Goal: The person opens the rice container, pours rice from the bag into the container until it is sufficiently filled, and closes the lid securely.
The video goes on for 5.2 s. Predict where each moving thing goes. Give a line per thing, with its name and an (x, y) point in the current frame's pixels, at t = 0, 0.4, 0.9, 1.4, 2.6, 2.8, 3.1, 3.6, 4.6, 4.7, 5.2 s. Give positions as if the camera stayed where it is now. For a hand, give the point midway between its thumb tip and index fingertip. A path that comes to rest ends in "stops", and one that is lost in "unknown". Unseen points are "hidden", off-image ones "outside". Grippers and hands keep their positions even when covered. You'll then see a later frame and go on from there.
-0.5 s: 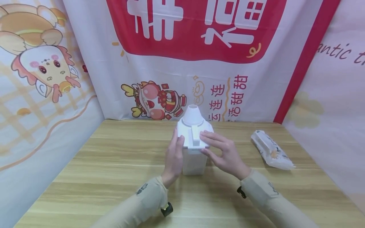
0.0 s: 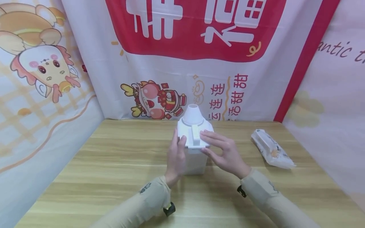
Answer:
left hand: (178, 130) (177, 130) (178, 130) (177, 129) (185, 137) stops
right hand: (199, 144) (198, 143) (199, 143) (199, 143) (201, 138) (210, 130) (213, 129) (210, 133) (205, 131) stops

